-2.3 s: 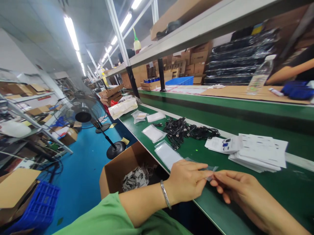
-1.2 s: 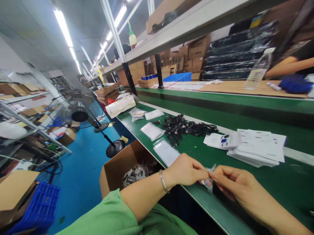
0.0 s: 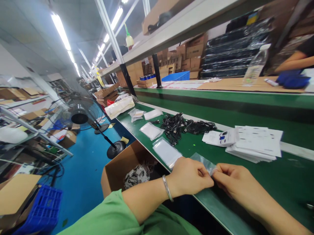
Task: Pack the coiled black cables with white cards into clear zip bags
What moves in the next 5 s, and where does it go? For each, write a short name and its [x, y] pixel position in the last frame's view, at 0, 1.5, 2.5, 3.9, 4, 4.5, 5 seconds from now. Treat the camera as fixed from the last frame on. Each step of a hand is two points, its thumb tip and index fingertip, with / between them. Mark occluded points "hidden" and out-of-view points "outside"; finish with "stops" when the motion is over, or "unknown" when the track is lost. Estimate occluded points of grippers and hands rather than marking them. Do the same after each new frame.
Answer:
clear zip bag: [204, 165] [221, 169] [238, 166] [220, 169] [220, 169] [215, 165] [219, 166]
white printed card: [218, 138] [223, 137] [224, 149] [215, 158] [213, 157] stops
left hand: [210, 180]/[208, 181] [231, 151]/[224, 127] [234, 162]/[213, 155] [212, 150]/[207, 151] [209, 148]/[205, 149] [204, 146]/[202, 148] [213, 153]/[209, 157]
right hand: [207, 173]/[221, 185] [215, 169]/[217, 168] [224, 155]/[234, 156] [210, 168]/[213, 162] [210, 167]/[214, 160] [214, 169]/[209, 159] [211, 167]/[212, 154]

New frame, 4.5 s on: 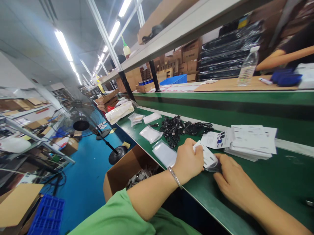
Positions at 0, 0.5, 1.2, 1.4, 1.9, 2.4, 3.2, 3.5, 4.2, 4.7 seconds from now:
clear zip bag: [215, 166] [217, 166] [213, 158] [216, 158] [221, 163] [221, 166] [226, 163] [225, 164] [219, 167] [223, 169]
white printed card: [207, 156] [208, 156] [210, 155] [214, 157] [220, 161] [221, 166] [227, 164] [226, 165] [220, 167] [223, 171]
coiled black cable: hidden hidden hidden hidden hidden hidden [193, 129] [210, 148] [210, 162] [224, 168]
left hand: [202, 147]/[200, 149] [210, 153]/[207, 158] [213, 156]/[202, 164] [219, 161]/[207, 167] [216, 157]/[210, 169] [222, 162]/[210, 174] [187, 133]/[184, 134] [201, 156]/[189, 151] [199, 162]/[192, 154] [224, 166]/[219, 167]
right hand: [213, 170]/[208, 160] [210, 167]/[210, 155] [214, 160]/[218, 166] [222, 161]/[221, 166] [224, 162]/[225, 170] [213, 167]/[214, 160] [213, 165]/[216, 161] [214, 165]/[214, 159] [215, 168]/[210, 163] [214, 168]/[216, 169]

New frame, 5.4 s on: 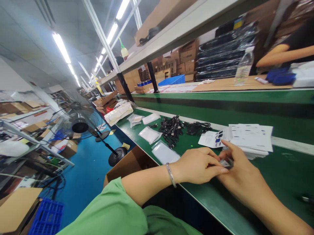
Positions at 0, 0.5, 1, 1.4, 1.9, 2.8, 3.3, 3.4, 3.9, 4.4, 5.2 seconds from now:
clear zip bag: [226, 163] [224, 171] [222, 174] [215, 179] [147, 170] hidden hidden hidden hidden hidden hidden
white printed card: [226, 163] [224, 168] [222, 171] [215, 176] [145, 171] hidden hidden hidden hidden hidden hidden
coiled black cable: [223, 169] [224, 171] [219, 175] [213, 180] [144, 172] hidden hidden hidden hidden hidden hidden
clear zip bag: hidden hidden hidden hidden [165, 156] [171, 157] [169, 155] [169, 155] [170, 156] [170, 156] [177, 155]
left hand: [227, 173]/[223, 172] [217, 160]/[212, 161] [227, 159]/[214, 160] [219, 168]/[208, 163] [153, 165]/[150, 165] [178, 162]/[173, 164] [171, 160]/[175, 158] [172, 160]/[173, 162] [171, 160]/[173, 156] [179, 169]/[175, 162] [177, 161]/[181, 161]
right hand: [215, 165]/[218, 142] [221, 152]/[223, 157] [220, 153]/[220, 157] [215, 160]/[216, 166] [201, 167]/[200, 171] [202, 167]/[206, 175] [201, 167]/[205, 175] [201, 168]/[205, 176] [201, 167]/[203, 175] [201, 167]/[205, 175] [197, 170]/[196, 173]

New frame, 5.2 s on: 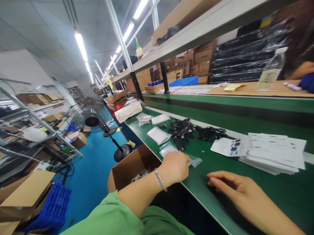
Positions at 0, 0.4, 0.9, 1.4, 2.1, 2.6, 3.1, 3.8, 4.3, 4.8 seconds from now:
clear zip bag: [186, 159] [198, 165] [210, 168] [216, 170] [218, 171] [216, 173] [232, 182] [236, 184] [234, 185] [233, 185]
white printed card: hidden hidden hidden hidden [228, 147] [228, 147] [228, 147] [236, 147] stops
left hand: [185, 165]/[189, 165] [200, 167]/[206, 167] [223, 176]/[223, 178] [225, 183]/[214, 162] [211, 174]/[208, 158] [217, 173]/[216, 170] [234, 180]/[227, 179] [247, 164]/[234, 147] [230, 149]/[233, 145] [240, 160]/[234, 150]
right hand: [208, 178]/[205, 181] [209, 171]/[207, 184] [219, 168]/[218, 182] [217, 170]/[218, 183] [213, 175]/[231, 193] [206, 183]/[217, 156] [225, 181]/[224, 180] [227, 179]/[222, 178] [227, 180]/[222, 180] [227, 180]/[222, 181]

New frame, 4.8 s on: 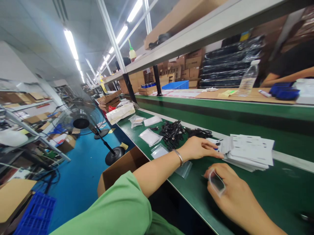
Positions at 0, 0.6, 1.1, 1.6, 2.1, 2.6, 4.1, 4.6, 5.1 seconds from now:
clear zip bag: [216, 183] [215, 183] [215, 184] [218, 181] [224, 179] [231, 177] [218, 176] [214, 162] [216, 163]
white printed card: [219, 146] [220, 145] [220, 147] [219, 145] [216, 154] [205, 165] [210, 169] [205, 161] [213, 164]
left hand: [224, 159]/[219, 150] [223, 157]/[218, 144] [222, 158]/[222, 144] [215, 149]/[215, 136] [218, 165]/[209, 158] [217, 162]/[204, 155] [214, 168]/[204, 161] [208, 161]/[199, 158] [218, 164]/[211, 165]

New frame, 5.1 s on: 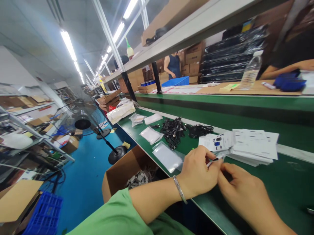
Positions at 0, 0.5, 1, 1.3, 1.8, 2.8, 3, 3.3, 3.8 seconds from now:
clear zip bag: [218, 159] [221, 159] [220, 161] [218, 166] [222, 169] [220, 172] [218, 173] [219, 172] [219, 170]
white printed card: [215, 160] [219, 158] [219, 160] [218, 167] [223, 168] [222, 172] [219, 174] [220, 173] [219, 170]
coiled black cable: hidden hidden hidden hidden hidden [207, 167] [211, 170] [218, 170] [220, 170]
left hand: [221, 160]/[213, 161] [219, 160]/[204, 170] [214, 162]/[203, 173] [219, 170]/[209, 168] [181, 144]/[179, 147] [206, 165]/[202, 163] [216, 167]/[208, 167] [218, 168]/[221, 168] [217, 166]/[217, 168]
right hand: [216, 168]/[219, 178] [214, 167]/[215, 175] [214, 168]/[216, 174] [204, 170]/[216, 149] [213, 170]/[217, 171] [212, 174]/[211, 171] [210, 173]/[211, 173] [210, 172]/[214, 173] [212, 166]/[216, 161]

